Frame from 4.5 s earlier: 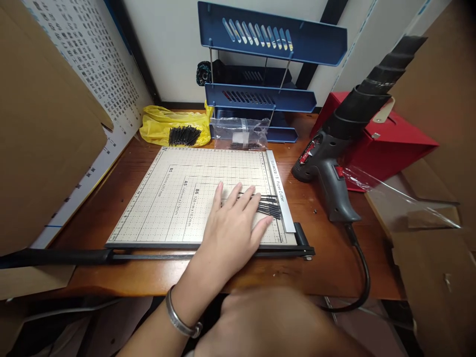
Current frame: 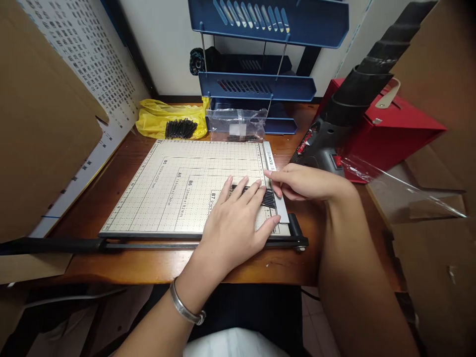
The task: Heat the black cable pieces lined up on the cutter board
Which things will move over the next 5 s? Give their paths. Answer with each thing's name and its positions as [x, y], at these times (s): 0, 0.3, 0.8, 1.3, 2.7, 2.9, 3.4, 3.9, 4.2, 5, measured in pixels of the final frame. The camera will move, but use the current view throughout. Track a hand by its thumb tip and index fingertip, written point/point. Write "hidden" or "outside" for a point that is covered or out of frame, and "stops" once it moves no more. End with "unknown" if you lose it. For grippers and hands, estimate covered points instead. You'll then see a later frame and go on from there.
left hand: [279, 216]/[266, 187] [286, 221]/[267, 185] [286, 222]/[267, 186] [273, 215]/[269, 188] [266, 211]/[264, 187] [269, 214]/[267, 191] [269, 214]/[260, 184] [269, 217]/[259, 187] [272, 215]/[258, 186] [276, 218]/[261, 187]
right hand: [260, 171]/[282, 196] [262, 172]/[280, 197] [264, 163]/[293, 193] [270, 199]/[298, 234] [265, 153]/[268, 164] [264, 172]/[270, 171] [265, 205]/[268, 186] [271, 204]/[266, 193] [270, 202]/[265, 192] [275, 191]/[273, 197]

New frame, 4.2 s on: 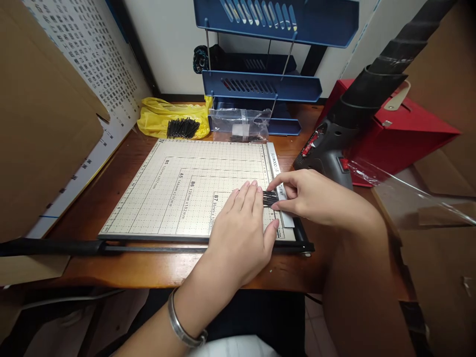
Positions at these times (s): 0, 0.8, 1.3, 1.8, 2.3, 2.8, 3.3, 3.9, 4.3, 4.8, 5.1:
bunch of black cable pieces: [266, 198] [268, 199] [269, 199] [269, 198] [258, 200] [258, 199] [256, 199] [259, 199] [262, 197] [259, 197] [256, 194]
left hand: [276, 219]/[261, 188] [280, 222]/[265, 190] [282, 231]/[268, 193] [285, 231]/[266, 187] [266, 246]/[254, 209] [267, 242]/[256, 203] [266, 237]/[249, 199] [285, 240]/[269, 202] [289, 232]/[265, 192] [293, 229]/[271, 190] [307, 236]/[277, 195]
right hand: [274, 205]/[268, 194] [279, 193]/[277, 200] [279, 187]/[276, 193] [273, 185]/[271, 189] [266, 188]/[266, 191] [269, 191]/[268, 192] [267, 200]/[276, 193] [275, 182]/[277, 189] stops

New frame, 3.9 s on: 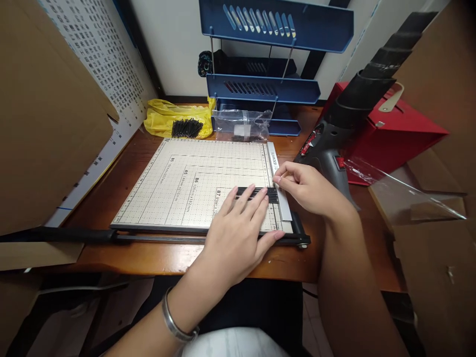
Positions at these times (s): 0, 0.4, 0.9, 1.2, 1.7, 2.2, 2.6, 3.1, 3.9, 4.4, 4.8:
left hand: [282, 231]/[268, 197] [286, 223]/[265, 188] [290, 221]/[270, 186] [303, 228]/[275, 191] [252, 195]/[251, 173] [260, 207]/[254, 180] [263, 207]/[258, 180] [263, 208]/[258, 181] unknown
right hand: [274, 179]/[276, 185] [274, 177]/[275, 182] [275, 176]/[275, 182] [274, 177]/[274, 183] [269, 183]/[268, 187] [268, 187]/[267, 189] [269, 190]/[265, 169] [272, 202]/[268, 165] [270, 191]/[272, 158] [268, 193]/[273, 160] [267, 187]/[272, 160]

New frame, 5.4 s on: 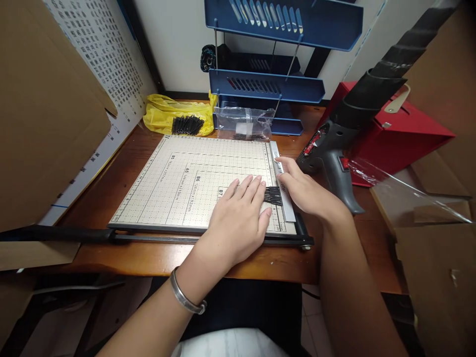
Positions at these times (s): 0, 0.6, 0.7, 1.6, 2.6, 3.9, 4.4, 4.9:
left hand: [271, 208]/[265, 182] [291, 211]/[272, 179] [281, 206]/[264, 181] [284, 216]/[269, 187] [283, 212]/[272, 187] [268, 185]/[271, 190] [268, 192]/[270, 196] [274, 190]/[276, 195]

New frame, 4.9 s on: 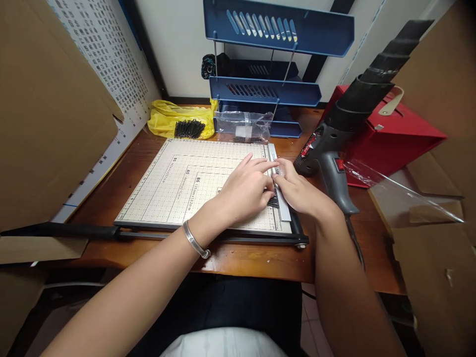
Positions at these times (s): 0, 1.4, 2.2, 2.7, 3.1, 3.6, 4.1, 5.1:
left hand: [270, 191]/[273, 195] [267, 196]/[270, 202] [270, 198]/[272, 202] [271, 196]/[273, 202] [268, 201]/[271, 204] [268, 201]/[271, 206] [267, 201]/[266, 204] [266, 200]/[266, 179]

